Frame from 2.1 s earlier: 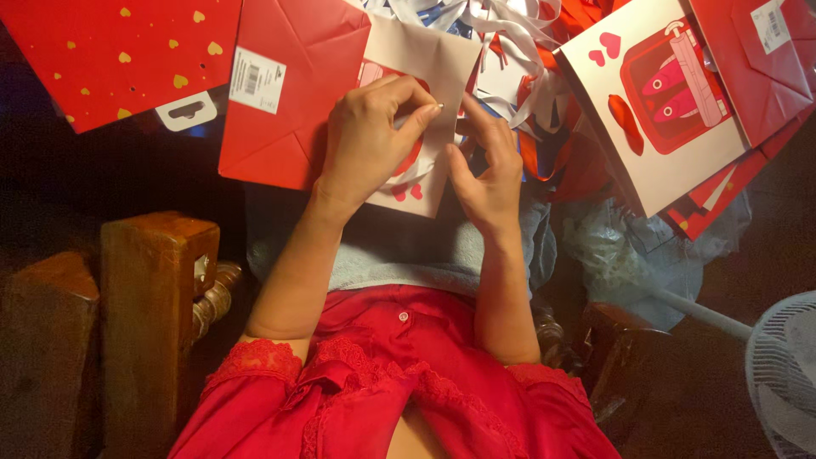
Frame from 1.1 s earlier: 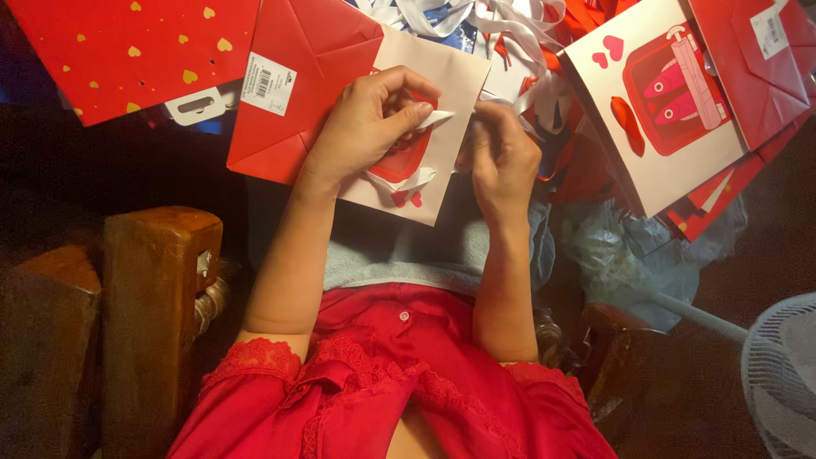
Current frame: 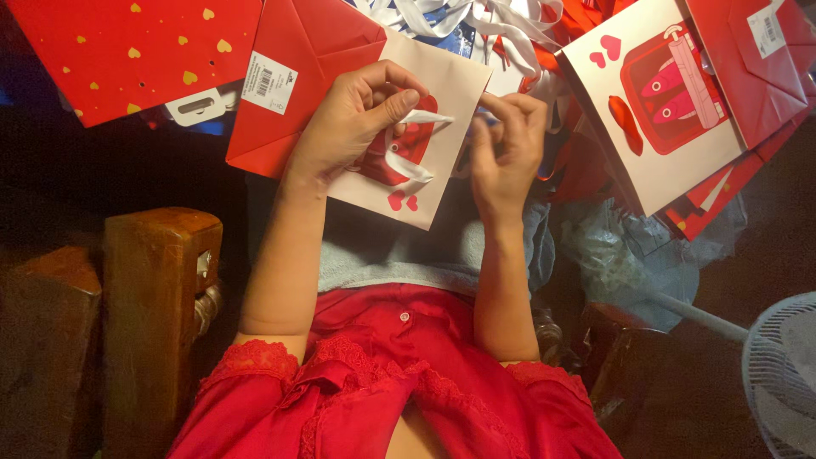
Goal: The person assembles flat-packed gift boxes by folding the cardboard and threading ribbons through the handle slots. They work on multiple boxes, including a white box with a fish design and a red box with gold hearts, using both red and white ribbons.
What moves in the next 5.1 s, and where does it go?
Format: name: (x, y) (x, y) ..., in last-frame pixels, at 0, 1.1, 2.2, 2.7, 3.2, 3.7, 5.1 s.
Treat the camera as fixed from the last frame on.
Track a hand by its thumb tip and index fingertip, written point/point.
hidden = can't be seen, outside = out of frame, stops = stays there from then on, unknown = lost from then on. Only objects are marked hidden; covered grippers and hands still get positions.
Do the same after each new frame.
white and red gift bag with fish design: (357, 108) (360, 115) (372, 126) (375, 166) (402, 273) (347, 90) (345, 103)
white ribbon: (402, 159) (425, 148) hidden hidden (429, 292) hidden hidden
left hand: (417, 95)/(423, 97) (405, 89)/(421, 88) (418, 205)/(446, 158) (344, 230)/(386, 184) (361, 332)/(405, 285) (444, 184)/(443, 151) (415, 145)/(416, 135)
right hand: (473, 121)/(480, 99) (492, 120)/(492, 115) (429, 181)/(430, 177) (450, 240)/(454, 210) (487, 290)/(498, 287) (442, 178)/(437, 155) (440, 150)/(444, 138)

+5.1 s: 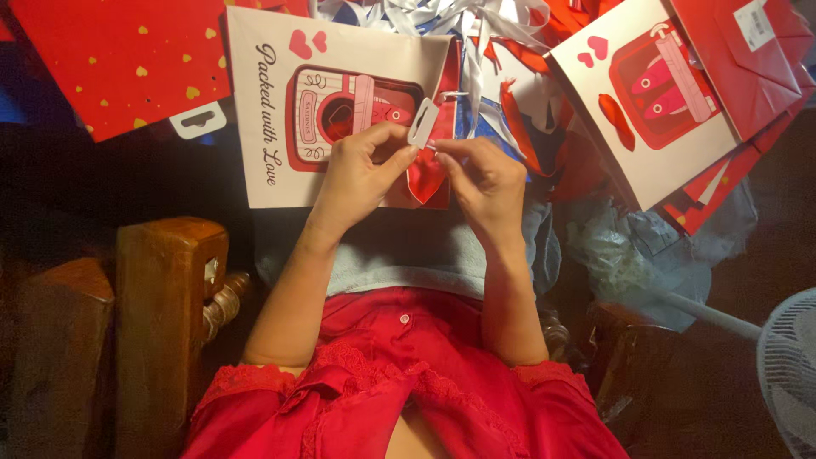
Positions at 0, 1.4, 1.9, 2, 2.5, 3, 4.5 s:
white ribbon: (436, 148) (415, 151) (411, 147) (408, 146) (407, 149) (392, 118) (371, 79)
left hand: (414, 150)/(415, 141) (421, 154)/(423, 156) (421, 159)/(419, 154) (421, 151)/(418, 150) (422, 155)/(420, 150) (420, 156)/(420, 149) (407, 124)/(395, 104)

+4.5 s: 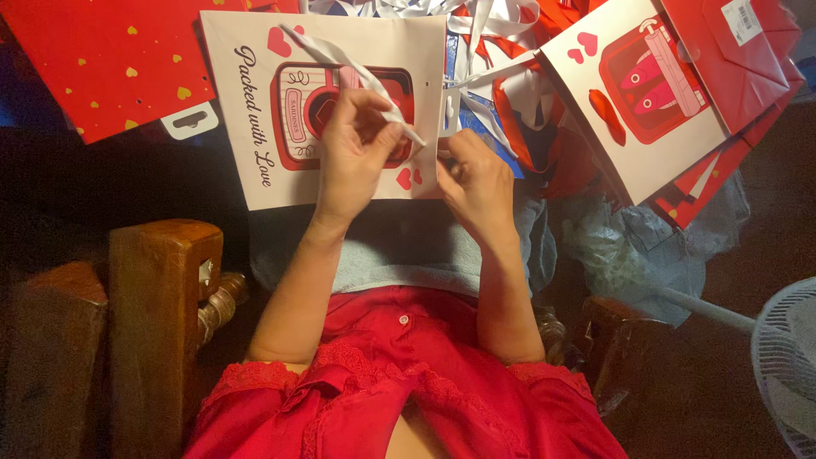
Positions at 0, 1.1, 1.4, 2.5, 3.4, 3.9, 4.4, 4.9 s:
white and red gift bag with fish design: (331, 108) (331, 109) (328, 109) (324, 110) (333, 105) (329, 119) (343, 124) (343, 125)
white ribbon: (363, 79) (279, 138) (332, 136) (396, 133) (408, 130) (404, 145) (409, 151) (404, 152)
left hand: (400, 123)/(389, 103) (82, 124)/(64, 112) (182, 120)/(150, 98) (405, 77)/(400, 60) (421, 67)/(416, 50) (414, 89)/(412, 72) (424, 108)/(422, 76) (424, 110)/(424, 80)
right hand: (434, 162)/(436, 153) (437, 158)/(434, 130) (436, 155)/(438, 130) (431, 163)/(444, 99) (459, 102)/(443, 64) (439, 103)/(456, 47) (436, 110)/(448, 72) (476, 94)/(466, 71)

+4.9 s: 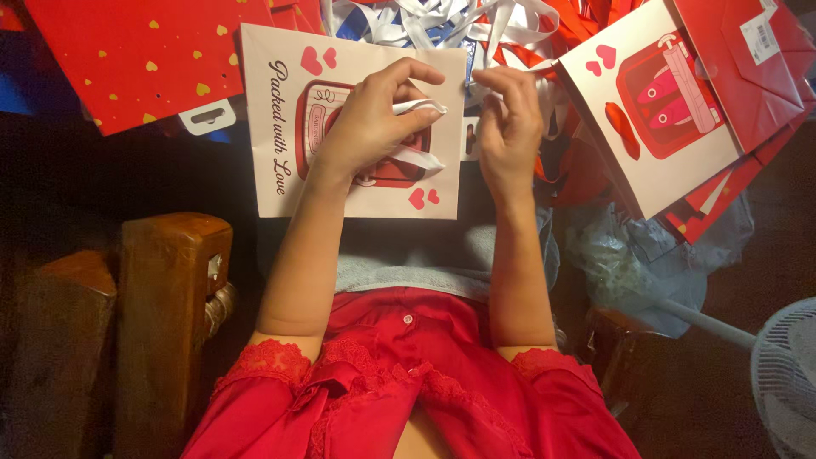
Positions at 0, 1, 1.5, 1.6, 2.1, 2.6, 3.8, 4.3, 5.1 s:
white ribbon: (414, 154) (412, 155) (412, 155) (413, 156) (413, 157) (417, 155) (429, 143) (441, 139) (439, 120)
left hand: (436, 114)/(438, 83) (423, 93)/(425, 88) (422, 95)/(426, 86) (421, 96)/(425, 85) (430, 102)/(429, 88) (437, 114)/(438, 97) (425, 101)/(432, 94) (428, 106)/(436, 100) (444, 152)/(435, 92)
right hand: (488, 100)/(479, 76) (448, 119)/(456, 106) (448, 122)/(455, 101) (459, 113)/(463, 100) (453, 122)/(462, 102) (448, 124)/(458, 105) (453, 119)/(463, 98) (471, 108)/(473, 94) (501, 104)/(498, 99)

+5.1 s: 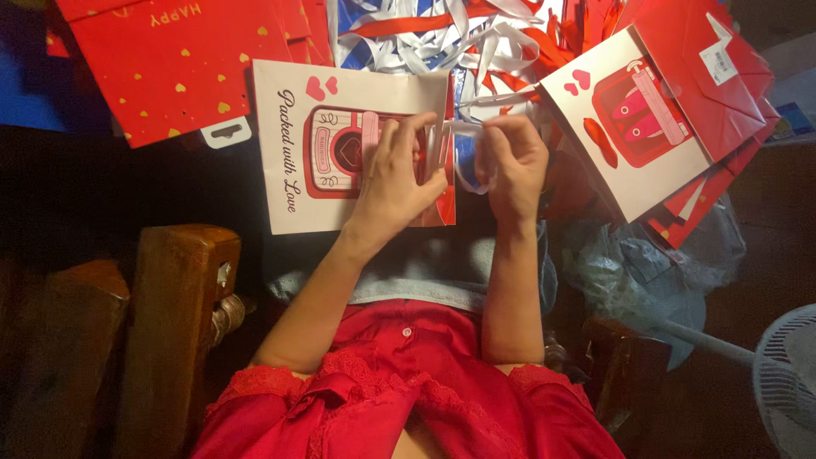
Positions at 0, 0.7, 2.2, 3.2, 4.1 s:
white and red gift bag with fish design: (354, 148) (422, 145) (642, 137) (639, 118) (639, 118)
red gift bag with gold hearts: (172, 54) (172, 54) (172, 54) (172, 54) (207, 46)
white ribbon: (436, 143) (463, 186) (618, 239) hidden hidden
left hand: (441, 172)/(432, 117) (445, 231)/(474, 184) (472, 216)/(488, 198) (433, 158)/(434, 140) (298, 132)/(256, 82)
right hand: (492, 128)/(490, 124) (431, 199)/(434, 189) (606, 240)/(626, 242) (461, 204)/(448, 175) (347, 167)/(336, 106)

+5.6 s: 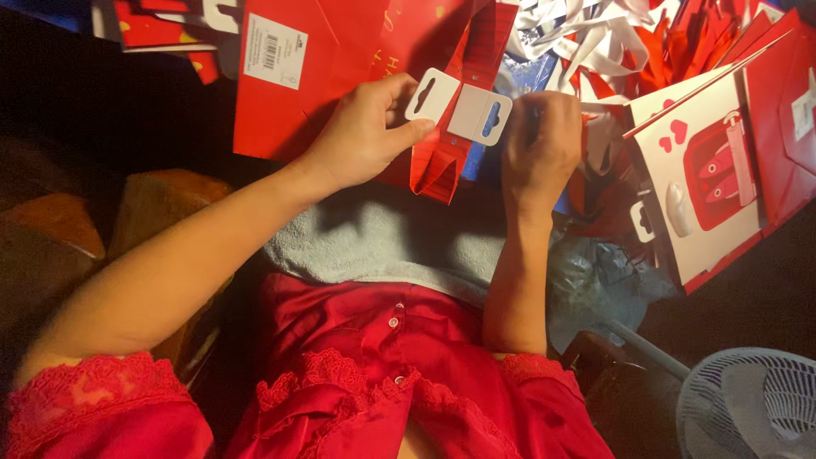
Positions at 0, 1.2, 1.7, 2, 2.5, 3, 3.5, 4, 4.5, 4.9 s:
red gift bag with gold hearts: (363, 77) (360, 88) (363, 96) (366, 90) (362, 88) (359, 71) (350, 69) (361, 77) (355, 85) (349, 71)
white ribbon: hidden (477, 111) (463, 112) (469, 109) (462, 109) (454, 109) (446, 131) (410, 140) (405, 121) (396, 117)
left hand: (430, 123)/(431, 103) (414, 153)/(409, 143) (424, 150)/(414, 148) (422, 155)/(418, 143) (404, 115)/(396, 114) (413, 142)/(419, 132) (391, 110)/(389, 112) (410, 140)/(403, 137) (394, 109)/(389, 111) (406, 136)/(405, 113)
right hand: (524, 106)/(530, 102) (439, 153)/(446, 146) (430, 152)/(442, 146) (431, 150)/(456, 144) (420, 151)/(432, 141) (418, 147)/(429, 138) (528, 249)/(558, 256) outside (476, 130)/(489, 92) (432, 142)/(442, 118)

